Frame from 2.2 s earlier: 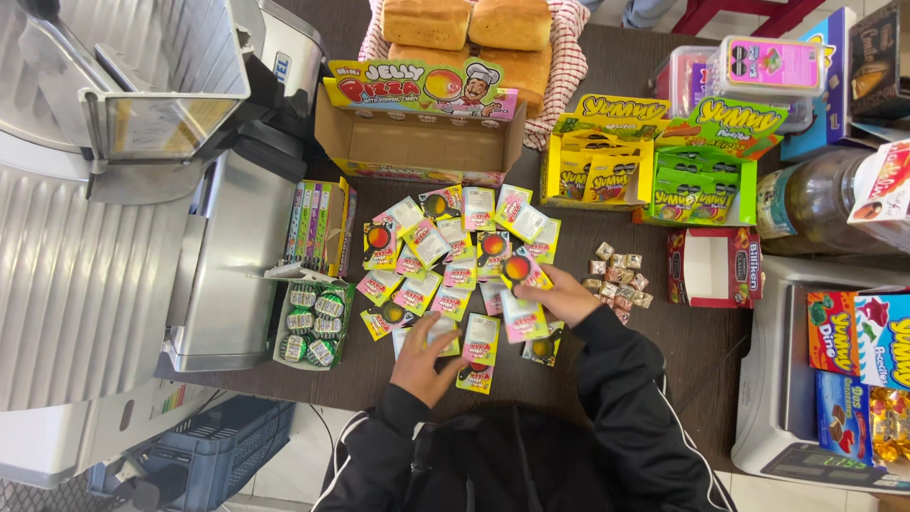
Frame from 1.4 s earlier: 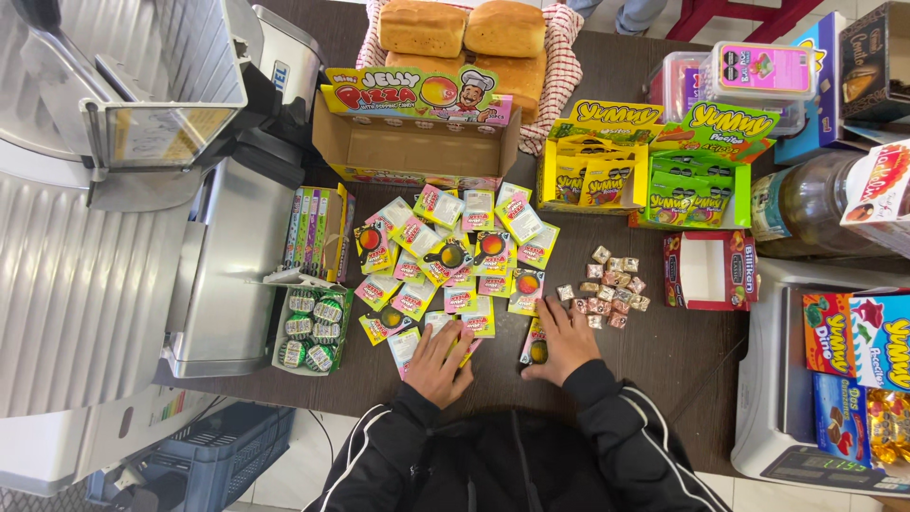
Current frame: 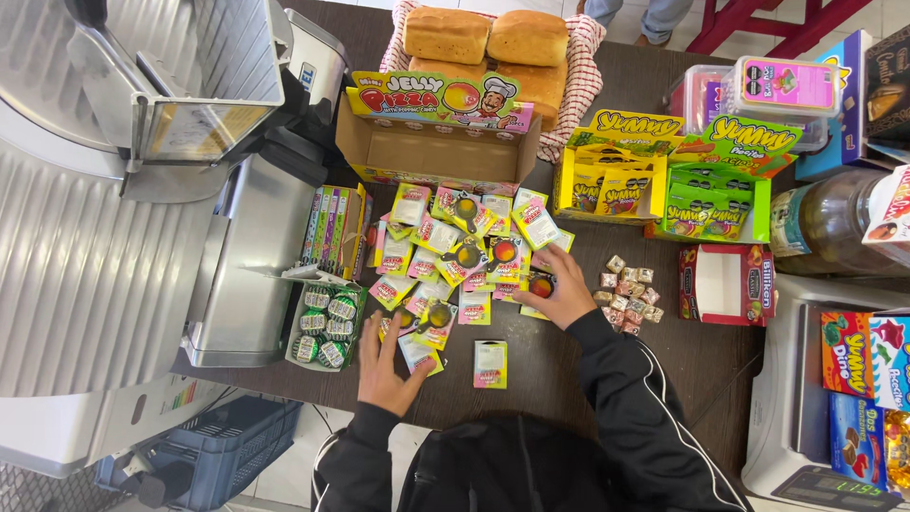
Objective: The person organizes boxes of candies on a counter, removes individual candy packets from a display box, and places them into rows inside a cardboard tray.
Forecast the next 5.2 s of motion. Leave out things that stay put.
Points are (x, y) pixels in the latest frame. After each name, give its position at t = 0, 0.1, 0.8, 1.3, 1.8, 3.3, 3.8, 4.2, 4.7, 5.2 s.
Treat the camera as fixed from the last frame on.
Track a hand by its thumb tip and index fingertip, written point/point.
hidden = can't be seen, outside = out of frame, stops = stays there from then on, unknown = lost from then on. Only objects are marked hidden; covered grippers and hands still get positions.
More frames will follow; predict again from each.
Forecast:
Jelly Pizza cardboard display box: (438, 145) (438, 145) (438, 145) (438, 145) (450, 150) (451, 151) (455, 158) (474, 169) stops
candy packet with white and pink back: (419, 354) (420, 353) (430, 359) (433, 358) (434, 358) (437, 374) stops
yellow jelly pizza candy packet: (461, 208) (461, 208) (461, 208) (458, 208) (474, 218) (474, 218) (490, 231) (489, 245) (501, 246) (496, 267)
left hand: (437, 362)/(398, 314) (439, 381)/(393, 323) (453, 377)/(418, 323) (450, 388)/(423, 340) (438, 373)/(420, 339) (459, 257)/(450, 241) (453, 190)/(449, 186) (472, 205)/(471, 199) (460, 271)/(457, 258) (506, 303)/(502, 264)
right hand: (512, 298)/(535, 250) (507, 304)/(529, 244) (519, 300)/(529, 255) (469, 227)/(469, 209) (495, 215)/(496, 197) (491, 261)/(511, 217) (488, 260)/(508, 236) (492, 269)/(505, 245) (506, 264)/(515, 239) (516, 262)/(519, 239)

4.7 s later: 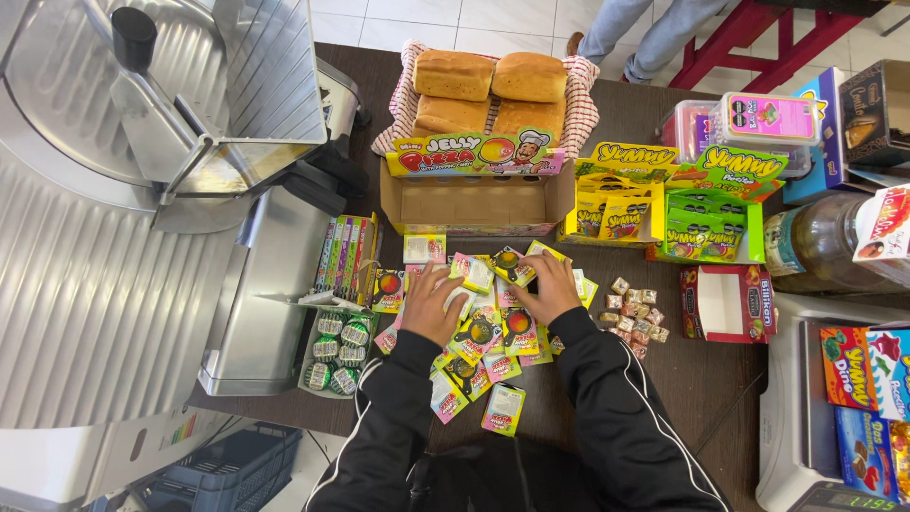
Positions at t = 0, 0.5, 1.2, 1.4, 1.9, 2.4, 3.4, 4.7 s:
yellow jelly pizza candy packet: (512, 266) (511, 283) (539, 298) (547, 299) (528, 267) (497, 234) (426, 199) hidden
left hand: (466, 293)/(463, 280) (512, 324)/(508, 285) (515, 292)/(511, 288) (514, 289)/(499, 271) (501, 255)/(497, 236) (511, 272)/(499, 224) (445, 244)/(439, 228) (443, 249)/(439, 228)
right hand: (511, 286)/(519, 261) (521, 283)/(523, 261) (529, 310)/(530, 291) (537, 299)/(540, 283) (530, 279)/(537, 267) (513, 243)/(517, 240) (448, 205)/(439, 196) (449, 201)/(443, 198)

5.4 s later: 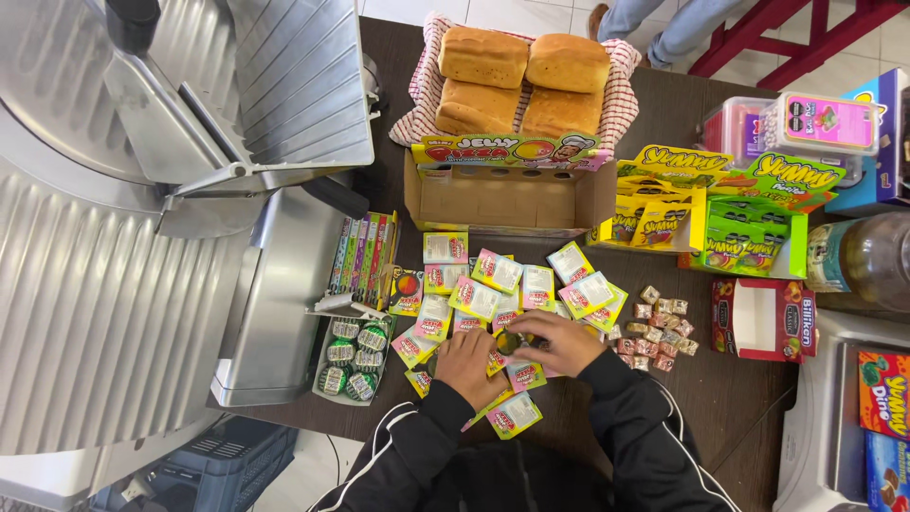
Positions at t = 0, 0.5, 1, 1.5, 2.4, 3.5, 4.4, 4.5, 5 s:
yellow jelly pizza candy packet: (505, 346) (488, 292) (473, 183) (475, 180) (472, 172) stops
yellow candy packet with orange pizza: hidden hidden hidden hidden (548, 331) (513, 180) (506, 172) stops
left hand: (497, 377)/(492, 352) (480, 302)/(478, 282) (483, 256)/(474, 241) (483, 259)/(477, 248) (528, 366)/(526, 350) (497, 264)/(493, 226) (514, 281)/(510, 267) (524, 299)/(520, 285) (554, 331)/(551, 313)
right hand: (517, 353)/(509, 332) (495, 291)/(490, 274) (489, 194)/(492, 189) (481, 186)/(489, 191) (554, 360)/(541, 323) (513, 186)/(522, 177) (574, 250)/(568, 239) (599, 269)/(592, 257) (593, 297)/(584, 279)

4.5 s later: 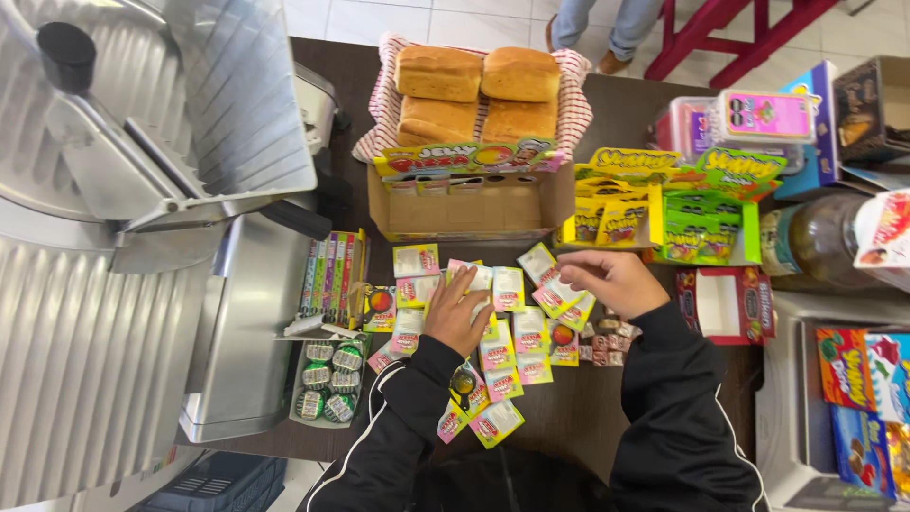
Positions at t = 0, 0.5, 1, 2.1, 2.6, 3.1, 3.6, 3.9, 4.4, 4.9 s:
yellow candy packet with orange pizza: (564, 343) (564, 343) (564, 343) (567, 346) (521, 243) (503, 185) (502, 182) stops
yellow jelly pizza candy packet: (557, 294) (556, 293) (531, 310) (487, 338) (469, 286) (474, 257) (474, 252) (470, 245) (530, 199) (539, 186)
left hand: (493, 307)/(489, 294) (525, 336)/(521, 318) (557, 337)/(528, 290) (497, 355)/(485, 330) (472, 293)/(477, 277) (469, 266)/(474, 251) (469, 261)/(474, 244) (478, 257)/(469, 238) (490, 249)/(473, 212) (481, 246)/(479, 243)
right hand: (561, 273)/(554, 261) (560, 299)/(551, 283) (555, 305)/(534, 301) (562, 359)/(555, 328) (535, 253)/(531, 237) (506, 194)/(512, 179) (496, 187)/(511, 195) (496, 200)/(500, 201) (535, 205)/(534, 192) (541, 199)/(537, 189)

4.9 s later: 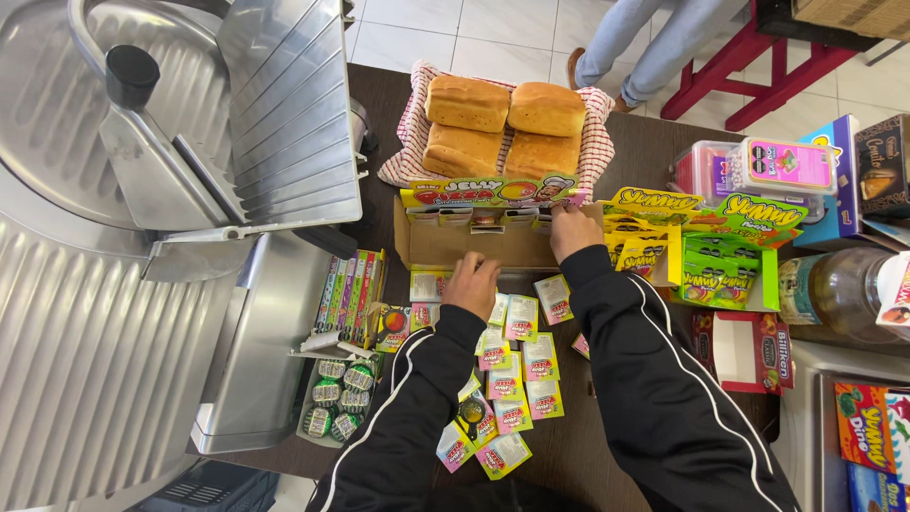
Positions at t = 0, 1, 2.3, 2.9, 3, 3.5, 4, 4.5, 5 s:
yellow candy packet with orange pizza: (488, 222) (488, 243) (497, 212) (492, 214) stops
yellow jelly pizza candy packet: (555, 299) (555, 299) (555, 299) (555, 299) (555, 299) (555, 299) (548, 302) (550, 310) (539, 245)
left hand: (498, 271)/(496, 268) (500, 273)/(500, 271) (507, 269)/(495, 268) (496, 251)/(479, 220) (493, 250)/(477, 219) (493, 251)/(482, 242) (520, 338)/(531, 306) (533, 332)/(526, 290) (523, 269)/(525, 249)
right hand: (558, 227)/(555, 218) (526, 245)/(529, 237) (500, 223)/(502, 215) (510, 244)/(510, 221) (512, 246)/(513, 223) (525, 249)/(519, 242) (536, 306)/(568, 301) (554, 323)/(569, 309) (555, 274)/(543, 262)

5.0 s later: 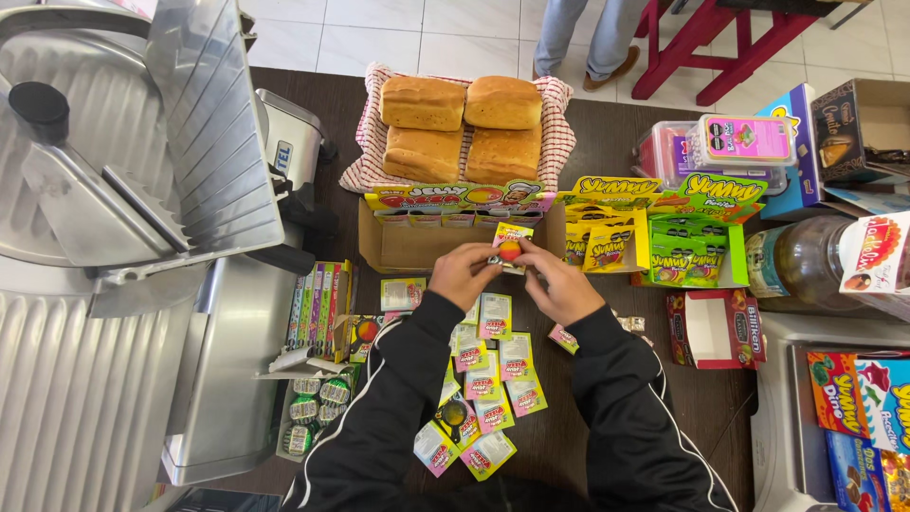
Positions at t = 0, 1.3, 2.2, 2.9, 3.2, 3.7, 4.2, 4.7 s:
yellow jelly pizza candy packet: (564, 337) (564, 337) (542, 324) (485, 297) (498, 242) (489, 251) stops
left hand: (498, 270)/(499, 250) (502, 251)/(507, 248) (506, 338)/(503, 306) (493, 315)/(465, 268) (484, 287)/(470, 275) (473, 256)/(470, 249) (473, 252)/(482, 253) (469, 284)/(471, 274)
right hand: (529, 273)/(516, 262) (562, 300)/(553, 294) (537, 349)/(546, 286) (517, 302)/(513, 273) (512, 233)/(514, 219) (508, 236)/(504, 224) (534, 269)/(523, 266) (578, 330)/(574, 318)

